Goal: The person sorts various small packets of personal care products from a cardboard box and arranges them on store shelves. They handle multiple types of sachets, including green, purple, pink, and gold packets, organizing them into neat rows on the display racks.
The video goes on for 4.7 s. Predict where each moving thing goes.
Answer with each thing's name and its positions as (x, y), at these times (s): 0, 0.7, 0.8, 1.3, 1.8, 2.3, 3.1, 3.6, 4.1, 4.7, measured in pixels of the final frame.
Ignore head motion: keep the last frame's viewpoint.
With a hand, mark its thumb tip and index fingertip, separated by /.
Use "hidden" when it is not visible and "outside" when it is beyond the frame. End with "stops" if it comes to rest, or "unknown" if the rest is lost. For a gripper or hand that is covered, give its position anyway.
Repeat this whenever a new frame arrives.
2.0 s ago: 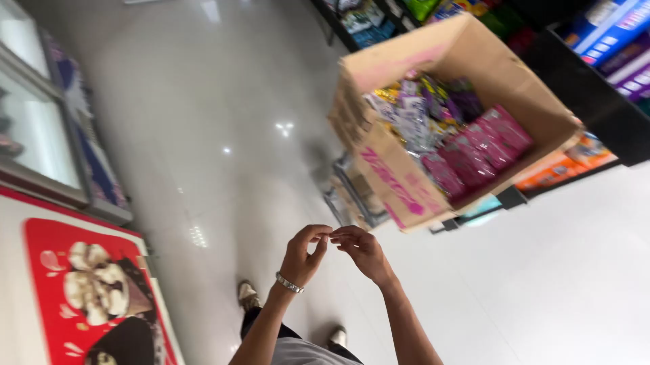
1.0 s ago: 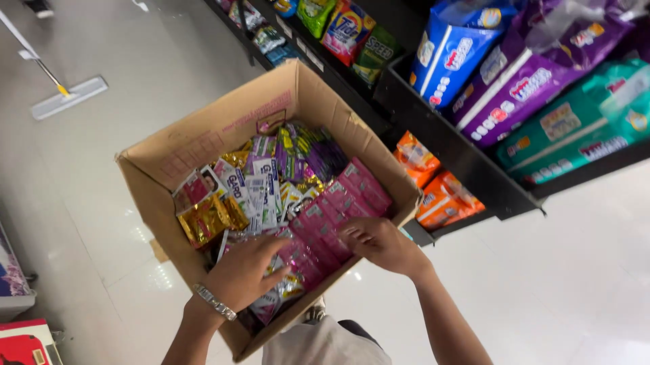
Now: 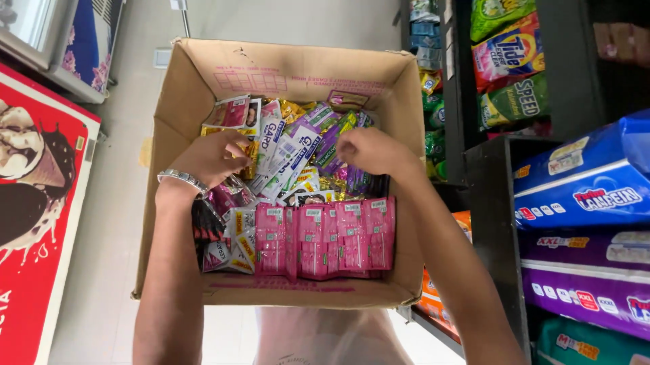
bunch of purple and green Palmolive sachets: (347, 152) (348, 148) (349, 141) (359, 154) (365, 156) (368, 159) (374, 156) (368, 145) (283, 169) (280, 184)
left hand: (248, 164)/(247, 148) (341, 146)/(329, 134) (343, 151)/(333, 131) (342, 143)/(336, 125) (363, 152)/(347, 143) (374, 146)/(360, 139) (391, 168)/(360, 136) (374, 159)/(353, 142) (285, 173)/(288, 152) (274, 159)/(264, 149)
right hand: (344, 156)/(342, 152) (353, 136)/(354, 137) (351, 143)/(353, 133) (361, 141)/(360, 139) (378, 123)/(375, 123) (373, 123)/(370, 122) (368, 123)/(362, 119) (368, 108)/(363, 101) (307, 167)/(300, 118) (321, 186)/(305, 147)

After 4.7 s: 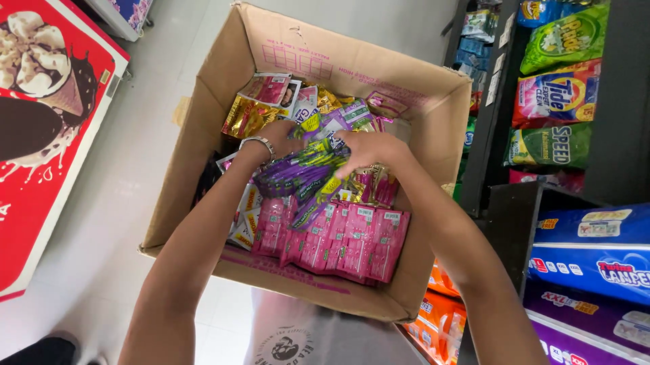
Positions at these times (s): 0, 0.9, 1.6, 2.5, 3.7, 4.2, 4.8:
bunch of purple and green Palmolive sachets: (303, 170) (285, 165) (322, 185) (300, 169) (341, 171) (339, 164) (354, 167)
left hand: (303, 144)/(295, 130) (276, 156)/(271, 152) (327, 185)/(328, 183) (287, 166)/(306, 190) (369, 157)/(373, 146) (365, 183)/(348, 190) (368, 176)/(360, 174)
right hand: (344, 183)/(336, 139) (283, 157)/(294, 146) (337, 228)/(353, 206) (277, 160)/(289, 158) (333, 192)/(334, 195) (309, 137)/(336, 141) (326, 181)/(329, 194)

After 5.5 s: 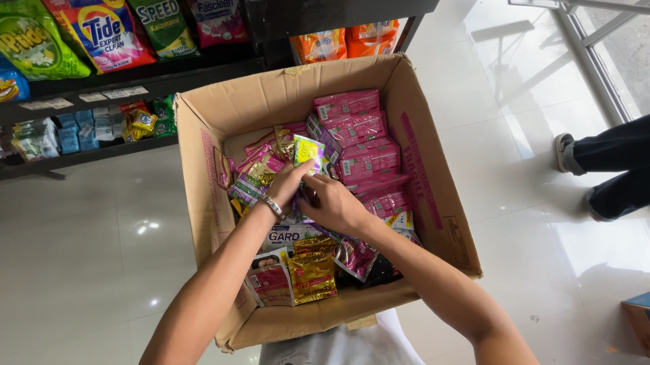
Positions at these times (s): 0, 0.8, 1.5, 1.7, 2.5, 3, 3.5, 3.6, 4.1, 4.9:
bunch of purple and green Palmolive sachets: (307, 167) (309, 190) (296, 180) (289, 174) (282, 162) (288, 175) (280, 171) (278, 169) (285, 175) (269, 162)
left hand: (304, 155)/(313, 167) (314, 191)/(313, 190) (303, 174)/(298, 175) (291, 161)/(287, 163) (288, 162)/(277, 149) (305, 163)/(296, 160) (288, 168)/(287, 161) (283, 166)/(282, 155) (300, 164)/(295, 164) (277, 157)/(273, 149)
right hand: (304, 200)/(301, 172) (333, 143)/(343, 130) (297, 221)/(298, 204) (319, 196)/(329, 185) (303, 196)/(300, 180) (321, 183)/(324, 181) (311, 180)/(313, 173) (314, 201)/(326, 189) (323, 168)/(328, 174) (311, 207)/(318, 190)

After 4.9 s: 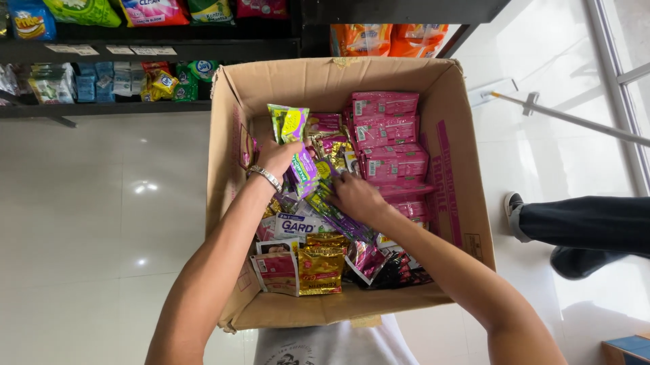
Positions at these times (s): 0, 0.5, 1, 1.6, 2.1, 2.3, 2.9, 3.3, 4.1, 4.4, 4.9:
bunch of purple and green Palmolive sachets: (295, 147) (310, 161) (303, 159) (326, 170) (308, 154) (311, 151) (326, 162) (267, 174) (139, 153) (112, 153) (120, 158)
left hand: (303, 144)/(300, 135) (331, 154)/(321, 147) (313, 160)/(302, 149) (337, 170)/(340, 161) (309, 149)/(307, 156) (314, 156)/(308, 149) (338, 166)/(334, 148) (281, 177)/(274, 150) (131, 150)/(174, 138) (132, 160)/(159, 148) (110, 162)/(150, 155)
right hand: (328, 200)/(337, 184) (346, 154)/(346, 167) (335, 196)/(349, 191) (347, 146)/(330, 153) (338, 209)/(345, 200) (349, 196)/(353, 195) (344, 157)/(343, 160) (316, 151)/(303, 165) (319, 189)/(326, 199) (97, 156)/(115, 151) (166, 159)/(175, 165)

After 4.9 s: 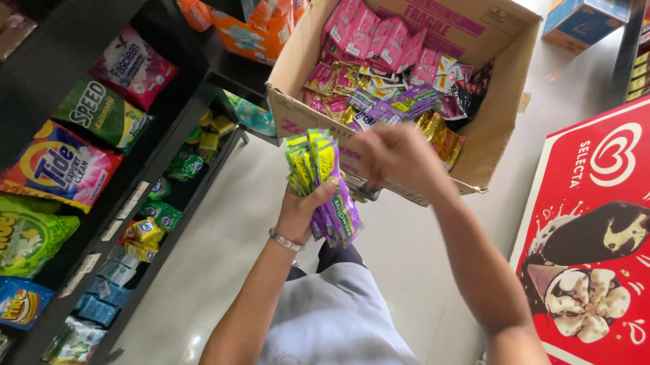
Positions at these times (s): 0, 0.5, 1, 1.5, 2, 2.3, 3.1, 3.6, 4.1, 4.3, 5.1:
bunch of purple and green Palmolive sachets: (323, 185) (320, 94) (322, 87) (343, 85) (357, 41) (347, 57) (353, 63) (350, 62) (352, 69) (357, 71) (358, 65)
left hand: (331, 185)/(329, 166) (324, 79)/(321, 73) (320, 66)/(325, 68) (346, 68)/(348, 64) (373, 24)/(372, 26) (362, 45)/(358, 50) (361, 47)/(367, 50) (357, 43)/(360, 48) (375, 66)/(364, 41) (375, 73)/(368, 50) (371, 58)/(372, 52)
right hand: (361, 136)/(353, 147) (366, 120)/(376, 110) (389, 62)/(381, 56) (360, 78)/(368, 84) (405, 107)/(395, 85) (410, 101)/(407, 92) (378, 78)/(379, 68) (416, 58)/(410, 54) (378, 32)/(370, 67) (398, 29)/(377, 68) (406, 55)/(402, 62)

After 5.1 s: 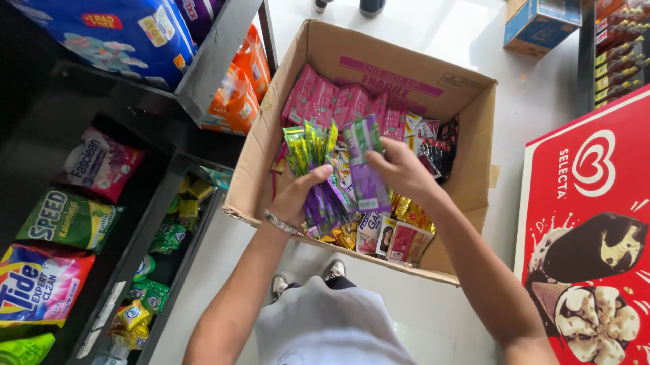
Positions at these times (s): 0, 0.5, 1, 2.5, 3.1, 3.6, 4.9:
bunch of purple and green Palmolive sachets: (318, 176) (278, 216) (198, 325) outside outside outside outside
left hand: (330, 170)/(331, 159) (280, 216)/(288, 188) (200, 337)/(217, 291) outside outside outside outside
right hand: (367, 154)/(364, 157) (290, 221)/(299, 175) (219, 346)/(210, 292) outside outside outside outside

